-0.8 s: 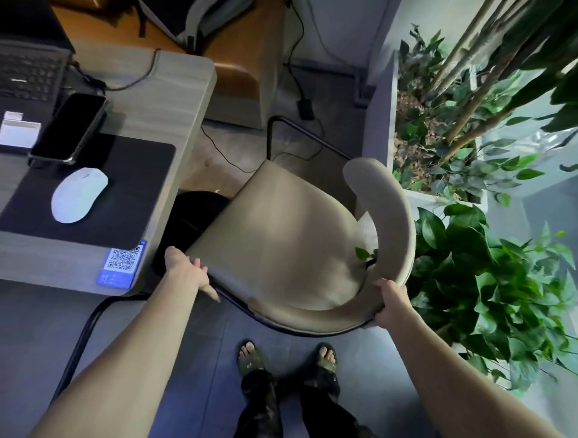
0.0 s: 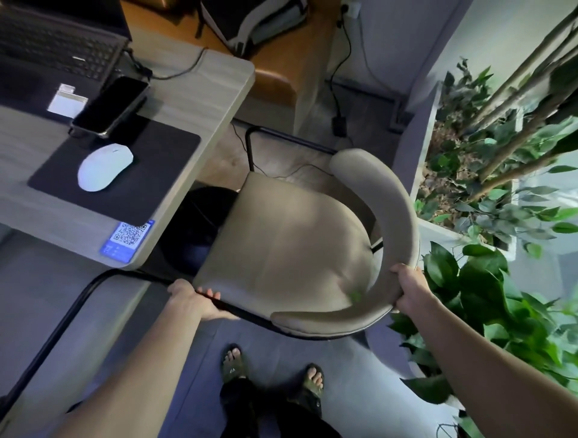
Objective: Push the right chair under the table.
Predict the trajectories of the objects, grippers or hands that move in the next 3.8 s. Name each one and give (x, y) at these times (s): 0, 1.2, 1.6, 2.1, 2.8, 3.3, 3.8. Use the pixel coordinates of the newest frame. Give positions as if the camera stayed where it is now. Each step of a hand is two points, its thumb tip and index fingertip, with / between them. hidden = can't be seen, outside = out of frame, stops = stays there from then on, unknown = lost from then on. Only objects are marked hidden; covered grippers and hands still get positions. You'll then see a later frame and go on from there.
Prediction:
beige padded chair with black metal frame: (298, 248) (299, 226) (290, 222) (291, 224) (293, 226) (291, 218) (295, 217)
left hand: (182, 287)/(202, 286) (207, 259)/(215, 259) (198, 255)/(202, 256) (202, 257)/(205, 258) (295, 266)/(291, 265) (317, 285)/(309, 270) (293, 246)/(292, 251)
right hand: (389, 268)/(395, 266) (382, 252)/(390, 255) (374, 251)/(380, 250) (376, 244)/(382, 248) (366, 260)/(378, 266) (364, 256)/(368, 259) (384, 240)/(395, 251)

